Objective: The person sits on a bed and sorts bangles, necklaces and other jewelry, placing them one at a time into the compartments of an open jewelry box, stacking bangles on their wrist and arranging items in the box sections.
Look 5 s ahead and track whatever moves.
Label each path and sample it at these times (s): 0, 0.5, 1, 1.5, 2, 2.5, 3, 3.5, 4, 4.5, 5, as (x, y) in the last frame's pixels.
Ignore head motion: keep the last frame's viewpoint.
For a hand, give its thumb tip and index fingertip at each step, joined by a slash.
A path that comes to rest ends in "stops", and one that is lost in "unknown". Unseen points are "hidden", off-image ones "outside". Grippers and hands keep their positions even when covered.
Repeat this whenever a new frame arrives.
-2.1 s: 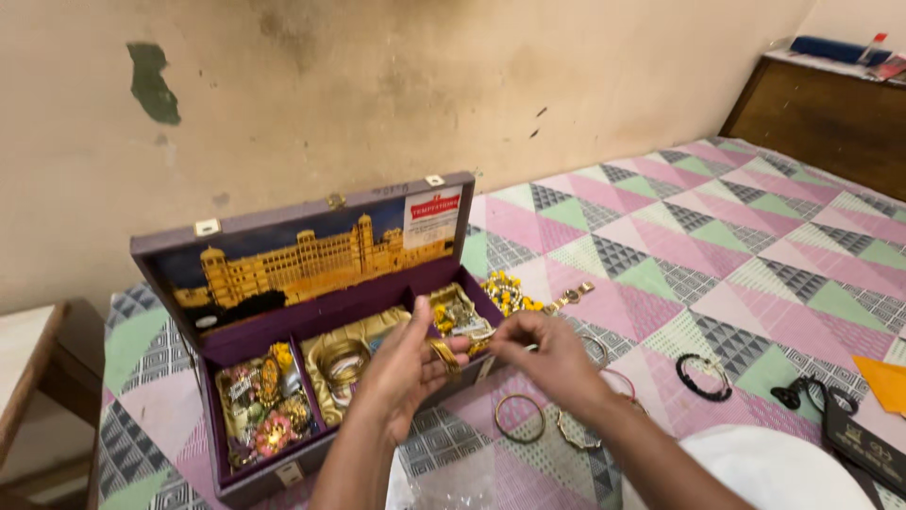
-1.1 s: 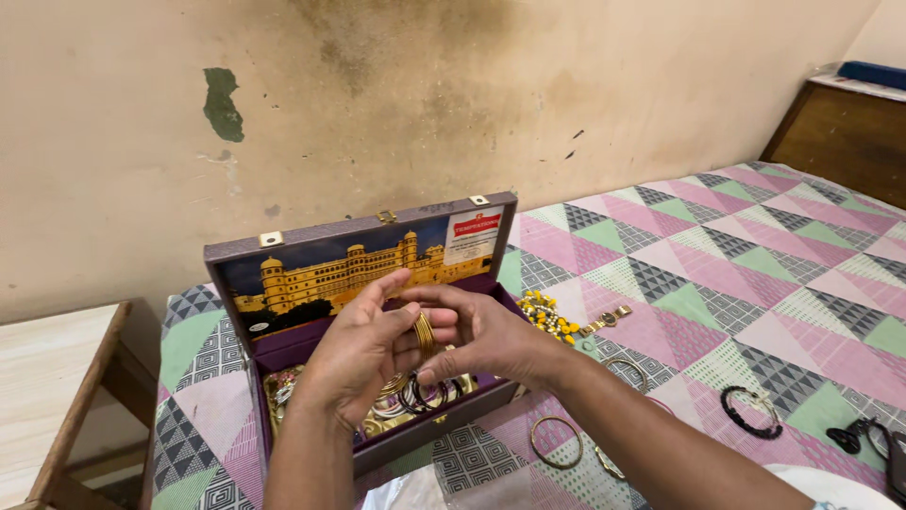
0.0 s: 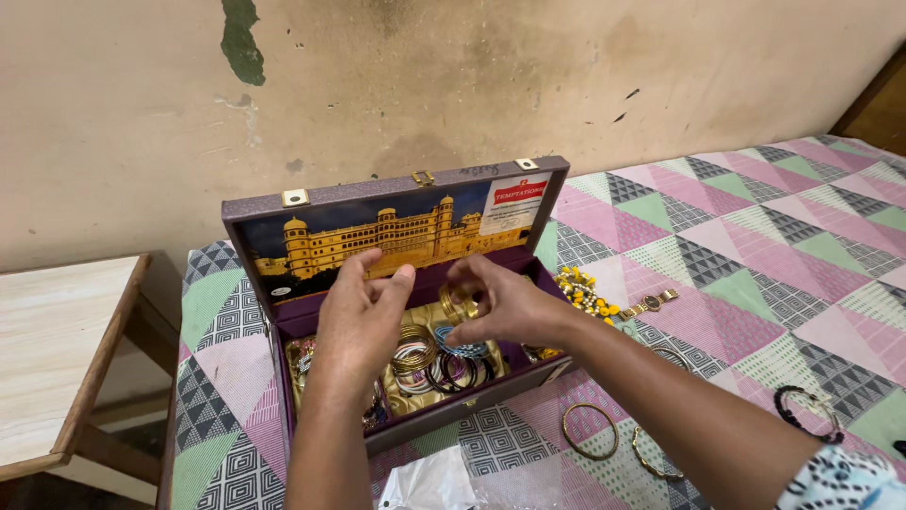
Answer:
stack of thin gold bangles: (460, 302) (451, 322) (430, 330) (409, 337) stops
yellow flower and pearl jewelry bunch: (578, 289) (578, 289) (578, 289) (578, 289) (570, 288) (600, 280) (595, 319) (595, 298) (598, 270) (564, 333) (519, 374)
yellow flower beaded bracelet: (595, 303) (595, 303) (595, 303) (595, 303) (577, 304) (605, 281) (603, 300) (597, 264) (614, 224) (645, 213) (620, 281)
left hand: (409, 267)/(375, 253) (422, 280)/(388, 260) (491, 290)/(466, 266) (581, 341)/(572, 306) (582, 362)/(567, 322) (573, 336)/(549, 294) (564, 292)/(571, 294) (591, 305)/(571, 276) (593, 337)/(567, 309) (559, 294)/(573, 309) (513, 265)/(539, 288)
right hand: (448, 343)/(447, 280) (454, 356)/(454, 307) (477, 319)/(459, 295) (621, 313)/(610, 296) (590, 320)/(578, 297) (627, 271)/(621, 277) (628, 276)/(603, 280) (619, 228)/(604, 245) (661, 181)/(630, 203) (701, 167)/(678, 170) (646, 250)/(635, 254)

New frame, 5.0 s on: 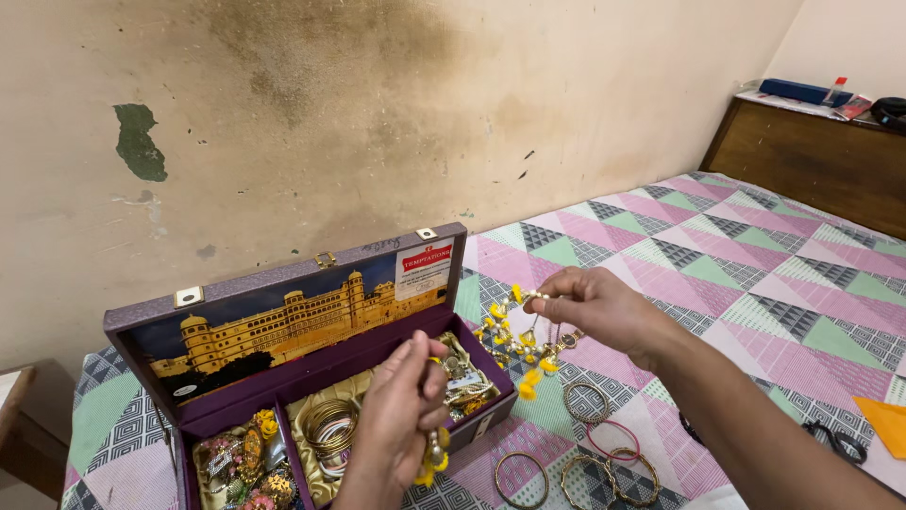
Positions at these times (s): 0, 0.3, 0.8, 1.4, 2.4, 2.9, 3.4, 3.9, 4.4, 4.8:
yellow flower and pearl jewelry bunch: (433, 446) (436, 436) (438, 419) (430, 385) (441, 362) (441, 372) (446, 366) (450, 358) (444, 354) (433, 349)
yellow flower beaded bracelet: (520, 337) (508, 357) (505, 344) stops
left hand: (415, 337)/(443, 356) (375, 324)/(417, 337) (313, 337)/(378, 319) (415, 347)/(424, 335) (433, 346)/(426, 314) (429, 347)/(435, 306) (484, 386)/(483, 376) (474, 379)/(451, 361) (474, 389)/(441, 371) (496, 399)/(442, 368)
right hand: (534, 307)/(528, 310) (517, 356)/(499, 351) (447, 438)/(433, 412) (504, 307)/(491, 310) (467, 351)/(463, 316) (458, 365)/(446, 347) (456, 331)/(446, 323) (462, 327)/(458, 322) (457, 341)/(456, 337) (443, 345)/(440, 331)

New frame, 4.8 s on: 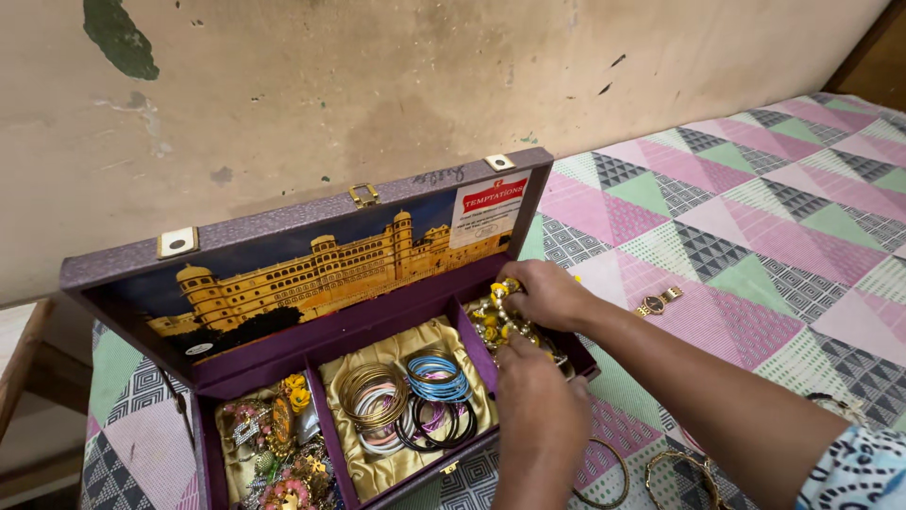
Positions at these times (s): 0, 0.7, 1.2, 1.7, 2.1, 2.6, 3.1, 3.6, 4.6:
yellow flower and pearl jewelry bunch: (504, 317) (539, 351) stops
yellow flower beaded bracelet: (595, 314) (595, 314) (595, 314) (595, 314) (576, 309) (582, 305) (676, 283) (587, 329) (509, 318)
left hand: (580, 382)/(509, 336) (573, 356)/(556, 296) (580, 350)/(556, 293) (595, 350)/(567, 286) (593, 343)/(567, 284) (575, 335)/(549, 275) (622, 331)/(573, 249) (566, 357)/(542, 297) (551, 394)/(496, 350)
right hand: (506, 305)/(502, 286) (581, 274)/(570, 268) (569, 306)/(566, 295) (610, 267)/(603, 259) (574, 298)/(568, 278) (589, 284)/(587, 276) (651, 224)/(636, 210) (595, 266)/(579, 247) (517, 297)/(514, 285)

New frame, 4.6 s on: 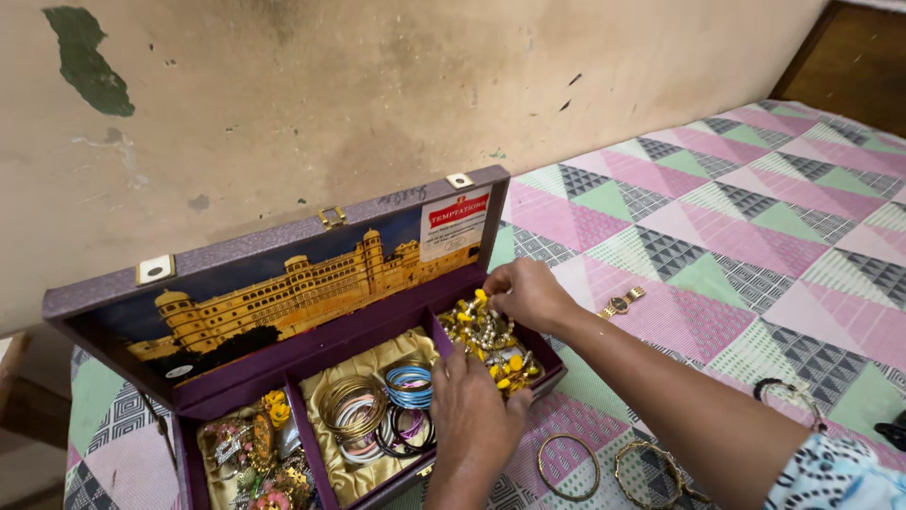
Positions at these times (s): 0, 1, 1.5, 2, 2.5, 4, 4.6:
plain gold bangle: (568, 466) (568, 466) (568, 466) (568, 466) (568, 466) (608, 372) (585, 481)
left hand: (527, 396)/(473, 358) (683, 415)/(661, 326) (791, 442)/(764, 326) (638, 415)/(624, 341) (605, 413)/(588, 349) (592, 392)/(594, 393) (579, 454)/(577, 433)
right hand: (492, 305)/(490, 294) (698, 353)/(680, 338) (766, 382)/(734, 364) (644, 382)/(628, 373) (595, 354)/(580, 341) (650, 316)/(626, 316) (644, 383)/(635, 359)

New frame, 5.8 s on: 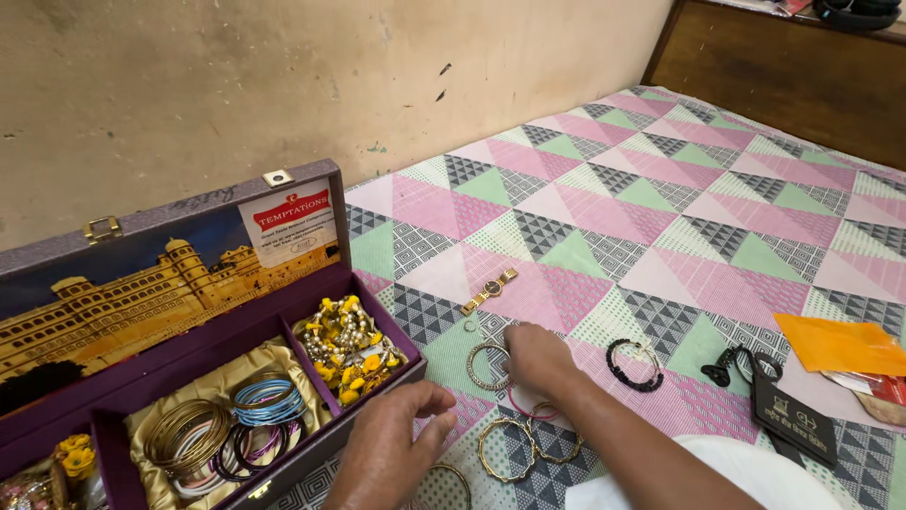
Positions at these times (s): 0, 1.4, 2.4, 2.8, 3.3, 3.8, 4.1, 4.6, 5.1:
thin pink bangle: (534, 398) (423, 345) (407, 374) (420, 363) (429, 357) (443, 377) (441, 367) (443, 383) (426, 364)
left hand: (452, 419)/(449, 399) (411, 351)/(416, 340) (367, 336)/(387, 362) (379, 345)/(401, 361) (398, 339)/(426, 362) (413, 360)/(435, 360) (418, 363)/(433, 345) (420, 362)/(432, 364) (409, 353)/(421, 344)
right hand: (510, 366)/(512, 353) (447, 335)/(450, 333) (441, 317)/(430, 359) (438, 345)/(422, 331) (438, 324)/(431, 321) (434, 342)/(427, 330) (439, 327)/(438, 324) (426, 350)/(422, 342) (433, 330)/(433, 338)

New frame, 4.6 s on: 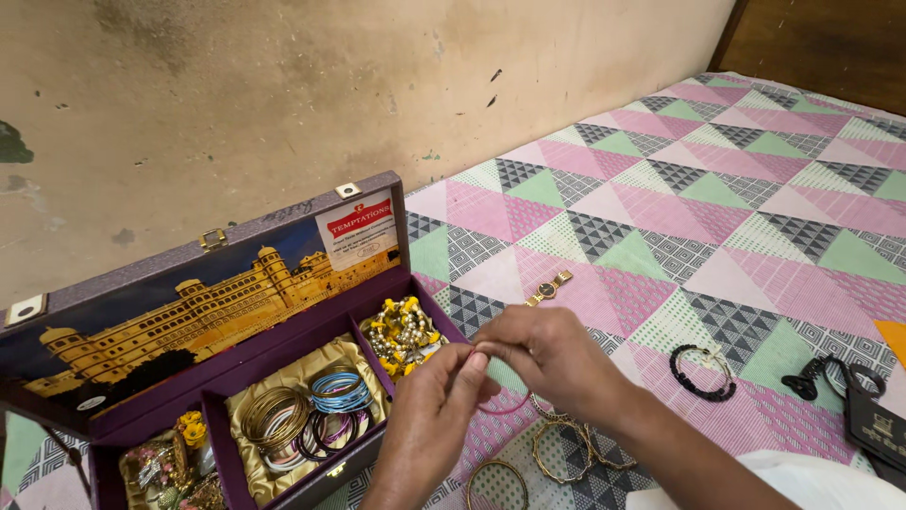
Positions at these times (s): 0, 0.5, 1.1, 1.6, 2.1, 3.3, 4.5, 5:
thin pink bangle: (500, 380) (486, 359) (476, 358) (478, 371) (448, 356) (476, 363) (495, 385) (487, 373)
left hand: (477, 359)/(488, 361) (466, 350)/(477, 341) (454, 340)/(468, 351) (454, 340)/(459, 364) (418, 332)/(436, 325) (443, 352)/(454, 347) (476, 365)/(497, 377) (479, 352)/(500, 374)
right hand: (483, 347)/(478, 339) (489, 329)/(488, 336) (485, 333)/(473, 341) (482, 349)/(469, 347) (476, 346)/(460, 359) (503, 312)/(481, 323) (491, 359)/(480, 354) (498, 350)/(483, 340)

